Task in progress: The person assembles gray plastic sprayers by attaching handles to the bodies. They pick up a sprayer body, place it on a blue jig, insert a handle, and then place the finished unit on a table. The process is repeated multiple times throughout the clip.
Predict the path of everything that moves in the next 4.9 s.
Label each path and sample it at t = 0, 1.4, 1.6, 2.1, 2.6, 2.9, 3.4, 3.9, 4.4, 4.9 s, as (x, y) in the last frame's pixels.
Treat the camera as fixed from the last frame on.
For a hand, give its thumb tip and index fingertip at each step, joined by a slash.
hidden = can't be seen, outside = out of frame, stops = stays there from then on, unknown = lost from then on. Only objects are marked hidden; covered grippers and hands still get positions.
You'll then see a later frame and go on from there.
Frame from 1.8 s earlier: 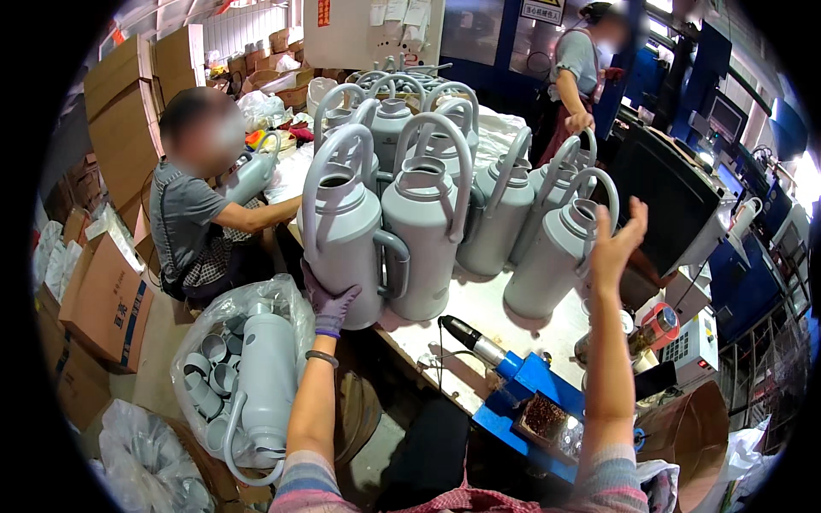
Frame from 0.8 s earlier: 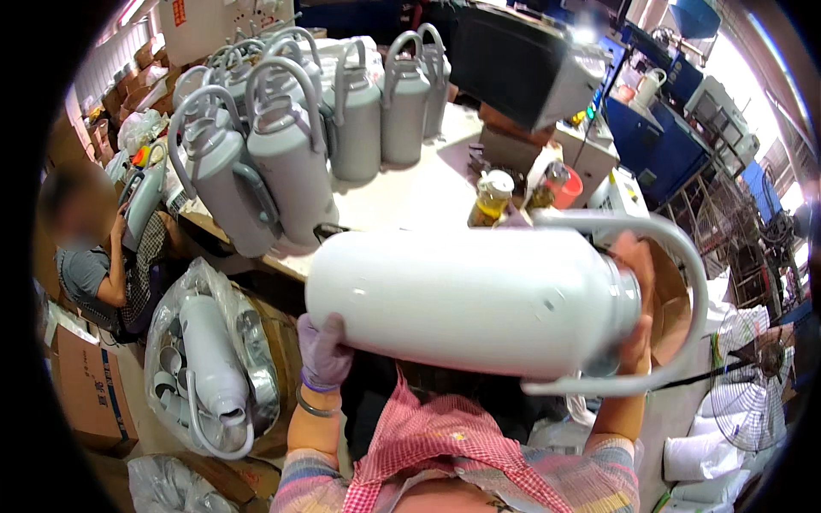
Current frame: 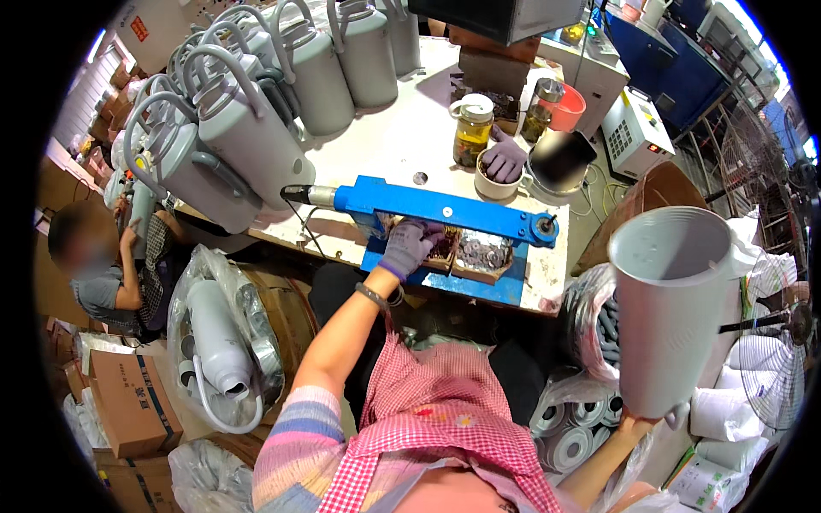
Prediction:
gray plastic body with loop handle: (667, 314) (600, 324) (595, 326) (591, 321) (617, 316) (615, 322) (597, 326) (601, 313) (601, 288) (476, 250)
left hand: (443, 238)/(439, 233) (538, 207)/(539, 210) (541, 215)/(541, 210) (539, 227)/(549, 207) (439, 229)/(443, 214) (467, 215)/(465, 205) (547, 224)/(550, 209) (553, 231)/(557, 215) (529, 250)/(540, 224) (401, 255)/(392, 257)
right hand: (667, 397)/(664, 382) (662, 370)/(660, 353) (661, 373)/(660, 356) (666, 376)/(665, 359) (673, 369)/(671, 351) (672, 376)/(671, 357) (670, 390)/(671, 371) (678, 359)/(672, 341) (694, 315)/(684, 293) (602, 256)/(591, 231)

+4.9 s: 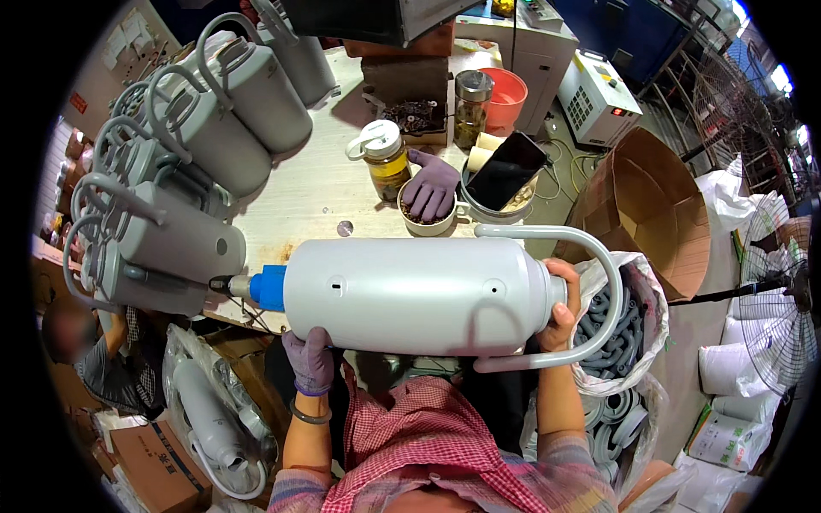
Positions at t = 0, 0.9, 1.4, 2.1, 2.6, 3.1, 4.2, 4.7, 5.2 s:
gray plastic body with loop handle: (421, 296) (418, 294) (412, 287) (411, 285) (417, 287) (411, 288) (385, 279) (389, 277) (388, 266)
dark gray curved handle: hidden hidden hidden hidden hidden hidden hidden (644, 328) (656, 370)
left hand: (333, 333)/(327, 334) (314, 333)/(315, 327) (301, 328)/(306, 318) (296, 327)/(301, 312) (311, 324)/(309, 324) (299, 320)/(308, 319) (270, 304)/(276, 282) (276, 299)/(283, 279) (280, 292)/(287, 271)
right hand: (559, 303)/(546, 265) (557, 310)/(549, 272) (549, 303)/(538, 266) (549, 299)/(535, 260) (562, 284)/(551, 259) (546, 286)/(540, 259) (576, 299)/(583, 289) (634, 349)/(633, 344) (643, 370)/(658, 372)

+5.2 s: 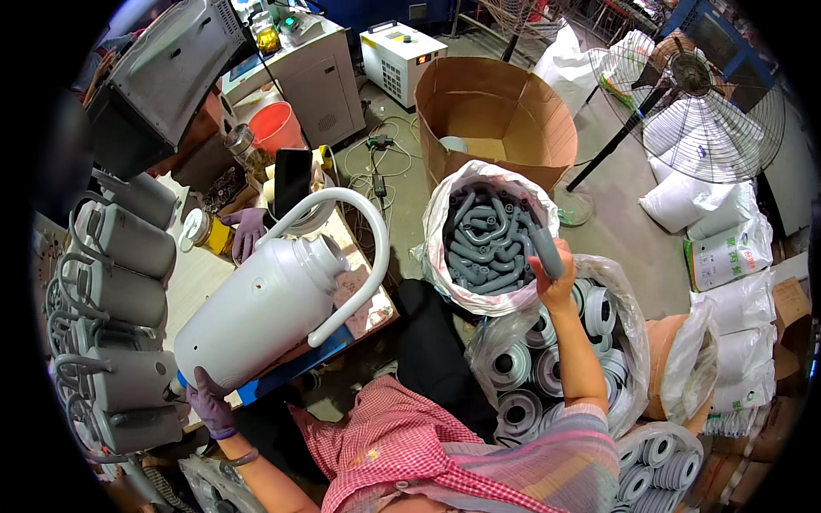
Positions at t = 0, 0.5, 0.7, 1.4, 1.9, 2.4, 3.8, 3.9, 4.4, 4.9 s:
gray plastic body with loop handle: (257, 312) (263, 309) (262, 311) (248, 323) (237, 327) (219, 332) (303, 293) (327, 285) (372, 273) (380, 272)
dark gray curved handle: (544, 249) (564, 241) (574, 266) (260, 155) (195, 284) (203, 284) (282, 219) (328, 209) (409, 212) (419, 226)
left hand: (192, 371)/(195, 356) (201, 368)/(203, 355) (207, 366)/(208, 355) (201, 355)/(208, 347) (204, 355)/(210, 347) (208, 358)/(213, 349) (283, 339)/(270, 323) (283, 333)/(271, 320) (240, 367)/(232, 361) (273, 285)/(272, 272)
right hand: (529, 258)/(547, 250) (563, 263)/(572, 252) (576, 274)/(574, 263) (299, 169)/(298, 189) (197, 283)/(209, 273) (208, 285)/(219, 275) (269, 236)/(288, 215) (315, 223)/(327, 207) (404, 224)/(408, 213) (414, 241)/(420, 230)

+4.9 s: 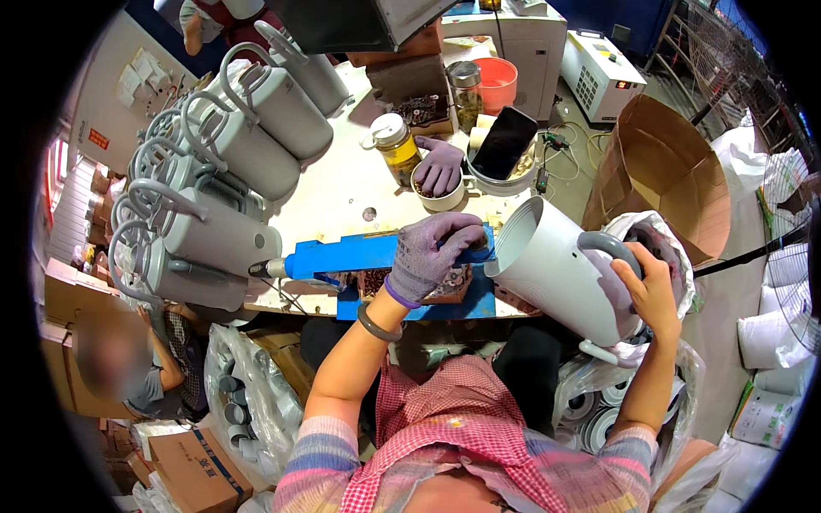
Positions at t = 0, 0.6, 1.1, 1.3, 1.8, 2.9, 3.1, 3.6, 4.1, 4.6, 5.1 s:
gray plastic body with loop handle: (568, 272) (564, 273) (570, 285) (568, 290) (567, 286) (569, 266) (530, 238) (508, 249) (501, 242) stops
dark gray curved handle: (622, 253) (617, 256) (628, 266) (630, 270) (625, 269) (615, 225) (555, 192) (515, 210) (512, 214) (515, 217) (522, 209)
left hand: (475, 232)/(476, 219) (478, 236)/(477, 221) (433, 273)/(426, 265) (429, 276)/(429, 268) (428, 289)/(427, 281) (426, 214)/(441, 205) (433, 241)/(447, 239) (451, 235)/(463, 245) (455, 240)/(467, 249) (457, 247)/(470, 246) (458, 234)/(473, 245)
right hand: (615, 263)/(619, 256) (612, 266)/(616, 257) (623, 275)/(627, 270) (622, 279)/(626, 274) (617, 279)/(623, 274) (606, 234)/(622, 234) (543, 211)/(569, 200) (491, 217)/(536, 216) (491, 226)/(534, 213) (494, 227)/(539, 215) (491, 217)/(532, 207)

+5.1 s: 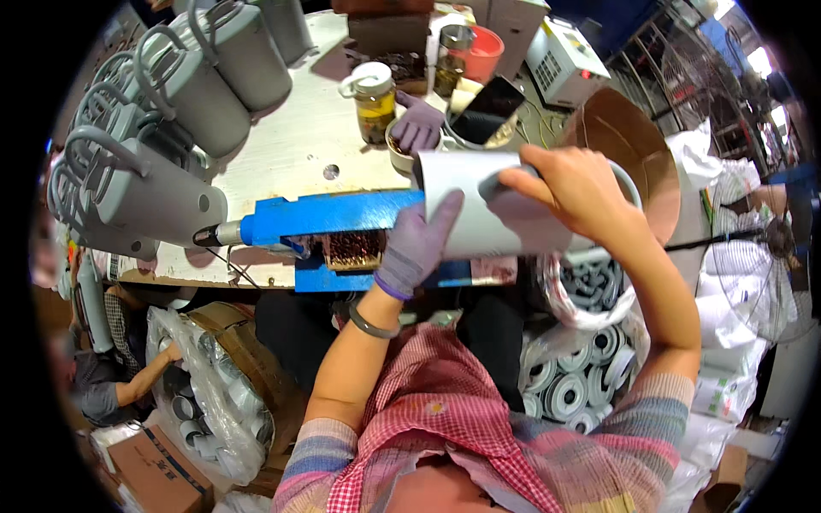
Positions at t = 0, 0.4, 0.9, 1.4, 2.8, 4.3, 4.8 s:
gray plastic body with loop handle: (500, 205) (620, 312) (485, 390) (434, 339) (133, 393) (118, 257) (118, 257)
dark gray curved handle: (532, 176) (517, 246) (504, 295) (421, 244) (117, 309) hidden hidden
gray round base cap: hidden hidden (572, 388) (598, 350) (200, 376) hidden hidden
gray plastic body with loop handle: hidden hidden hidden hidden (159, 134) (170, 112) (104, 176)
left hand: (458, 195)/(464, 208) (457, 347)/(472, 338) (374, 346)/(386, 324) (338, 344)/(330, 326) unknown
right hand: (506, 180)/(537, 175) (692, 292)/(665, 292) (558, 386)/(577, 375) (600, 382)/(602, 367) (241, 332)/(234, 296) (126, 43)/(143, 41) unknown

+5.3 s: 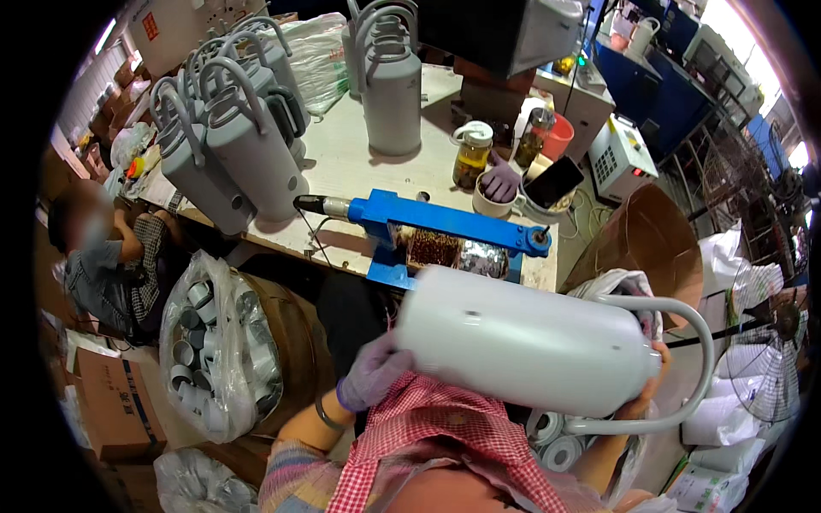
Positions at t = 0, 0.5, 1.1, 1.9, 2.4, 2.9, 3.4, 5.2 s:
gray plastic body with loop handle: (526, 344) (661, 329) (637, 306) (630, 304) (621, 298) (621, 300) (620, 314) (611, 307)
left hand: (403, 339)/(416, 322) (447, 260)/(444, 245) (441, 255)/(427, 250) (545, 234)/(543, 231) (544, 236)/(544, 230) (550, 239)/(543, 226) (488, 277)/(481, 268) (465, 235)/(467, 223)
right hand: (658, 379)/(654, 338) (662, 406)/(654, 386) (661, 380)/(652, 363) (658, 378)/(650, 362) (655, 373)/(646, 357) (657, 375)/(649, 360) (654, 393)/(647, 377) (660, 369)/(654, 355)

